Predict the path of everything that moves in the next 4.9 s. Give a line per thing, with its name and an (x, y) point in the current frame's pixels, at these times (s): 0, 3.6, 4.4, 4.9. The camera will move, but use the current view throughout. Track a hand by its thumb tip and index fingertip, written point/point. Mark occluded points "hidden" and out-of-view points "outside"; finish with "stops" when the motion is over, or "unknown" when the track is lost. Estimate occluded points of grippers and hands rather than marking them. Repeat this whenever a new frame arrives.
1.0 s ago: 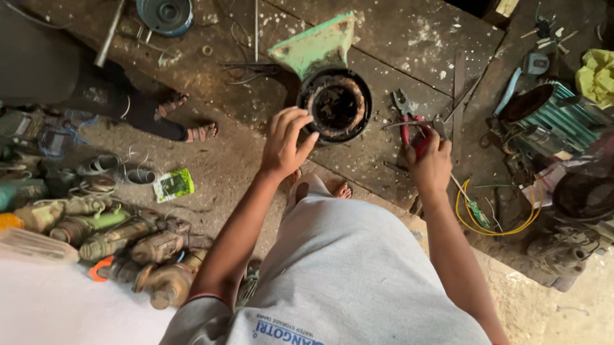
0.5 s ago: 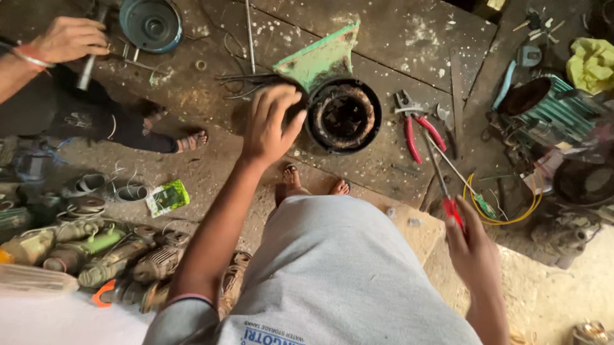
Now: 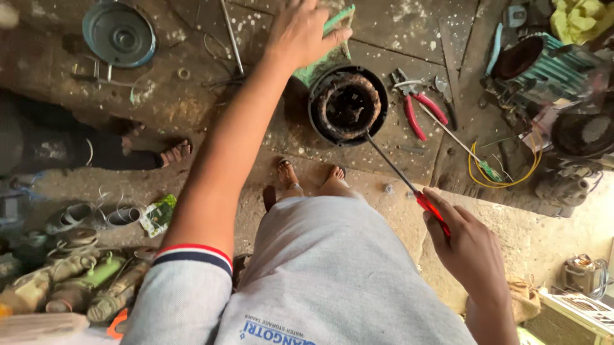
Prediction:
red-handled screwdriver: (413, 189) (436, 171) (450, 130) (398, 132)
right hand: (427, 214)/(427, 190) (448, 202)/(458, 183) (461, 153)/(466, 140) (404, 149)/(407, 131)

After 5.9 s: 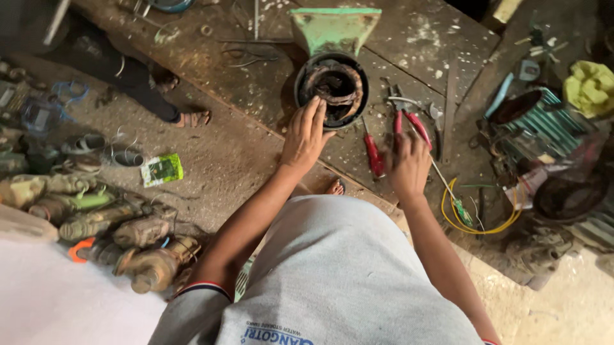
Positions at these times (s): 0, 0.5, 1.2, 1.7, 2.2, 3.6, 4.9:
red-handled pliers: (404, 115) (407, 116) (351, 143) (346, 142) (346, 149) (347, 143) (340, 149)
left hand: (333, 133)/(323, 100) (329, 134)/(333, 106) (331, 134)/(328, 102) (328, 134)/(327, 101) (327, 138)/(326, 110) (352, 40)/(353, 29) (353, 41)/(351, 18)
right hand: (384, 150)/(399, 133) (404, 129)/(418, 123) (357, 164)/(354, 152) (342, 164)/(347, 150) (340, 175)/(343, 154) (341, 166)/(337, 156) (330, 161)/(336, 150)

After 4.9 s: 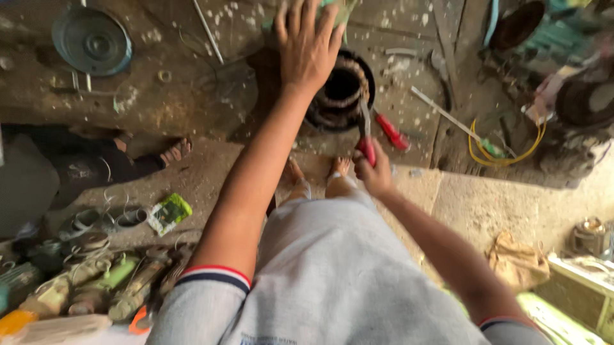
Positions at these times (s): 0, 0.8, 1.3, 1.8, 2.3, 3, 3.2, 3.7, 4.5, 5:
red-handled pliers: (366, 139) (378, 144) (360, 147) (353, 142) (351, 142) (353, 138) (351, 138) (356, 139) (367, 141) (426, 151)
burnt copper winding piece: (343, 123) (345, 120) (348, 119) (348, 119) (361, 121) (367, 115) (365, 114) (369, 111) (381, 96) (400, 125)
left hand: (343, 24)/outside (338, 23)/outside (337, 21)/outside (338, 22)/(330, 1) (344, 27)/(335, 10) (340, 24)/(327, 1) (340, 25)/outside (343, 25)/(333, 11) (369, 106)/(360, 92) (411, 99)/(376, 120)
right hand: (358, 154)/(360, 140) (378, 162)/(391, 128) (355, 163)/(377, 131) (353, 155)/(369, 130) (354, 166)/(359, 144) (359, 148)/(376, 124) (359, 152)/(373, 125) (364, 157)/(369, 134) (367, 155)/(373, 152) (427, 167)/(428, 165)

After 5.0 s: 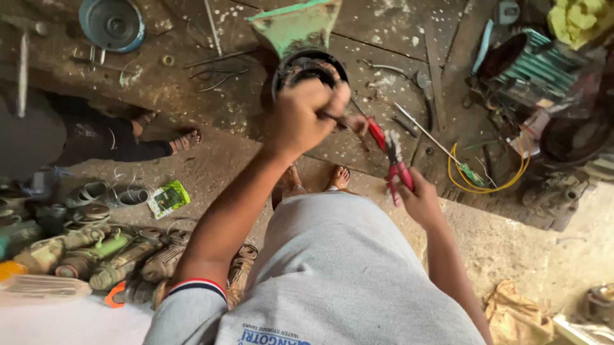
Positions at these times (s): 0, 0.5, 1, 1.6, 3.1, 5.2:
red-handled screwdriver: (371, 126) (371, 126) (371, 126) (371, 126) hidden (336, 142)
red-handled pliers: (397, 165) (429, 158) (435, 171) (415, 140) (348, 101) (393, 114)
burnt copper winding piece: (353, 125) (431, 71) (442, 90) (452, 108) stops
left hand: (352, 95)/(322, 112) (420, 87)/(429, 76) (430, 100)/(442, 75) (340, 66)/(313, 30) (245, 111)/(247, 105) unknown
right hand: (396, 181)/(398, 179) (427, 176)/(438, 169) (432, 187)/(443, 176) (412, 158)/(425, 148) (354, 130)/(356, 104) (344, 162)/(354, 157)

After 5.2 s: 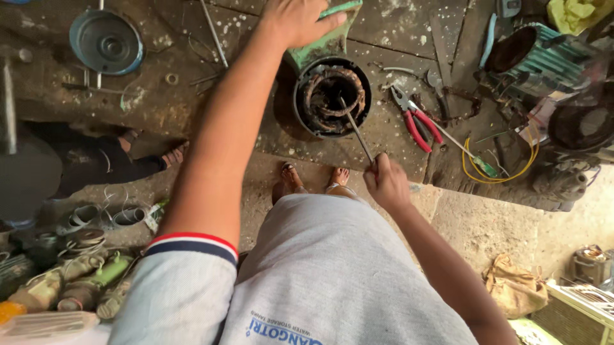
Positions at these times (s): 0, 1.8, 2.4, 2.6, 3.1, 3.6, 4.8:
red-handled screwdriver: (366, 151) (393, 170) (410, 161) (415, 158) (430, 150) stops
red-handled pliers: (411, 115) (411, 115) (416, 113) (417, 114) (411, 150) (369, 139) (364, 135)
motor housing with green base: hidden (330, 77) (318, 69) (312, 68) (317, 69) (319, 69) (332, 86)
right hand: (367, 167)/(376, 162) (385, 175)/(398, 178) (421, 126)/(423, 116) (423, 124)/(428, 116) (410, 166)/(414, 164) (391, 165)/(368, 139) (362, 158)/(354, 157)

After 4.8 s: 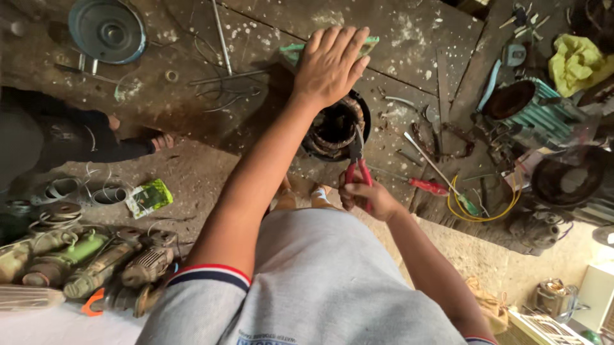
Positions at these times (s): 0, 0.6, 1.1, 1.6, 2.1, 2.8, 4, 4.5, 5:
red-handled pliers: (357, 163) (373, 161) (369, 166) (374, 164) (367, 166) (366, 172) (366, 181) (370, 176) (373, 173)
right hand: (351, 186)/(344, 182) (371, 180)/(371, 182) (362, 179)/(362, 181) (373, 178)/(374, 171) (364, 171)/(365, 157) (371, 197)/(354, 182) (366, 201)/(372, 180) (384, 207)/(369, 185) (377, 195)/(366, 189)

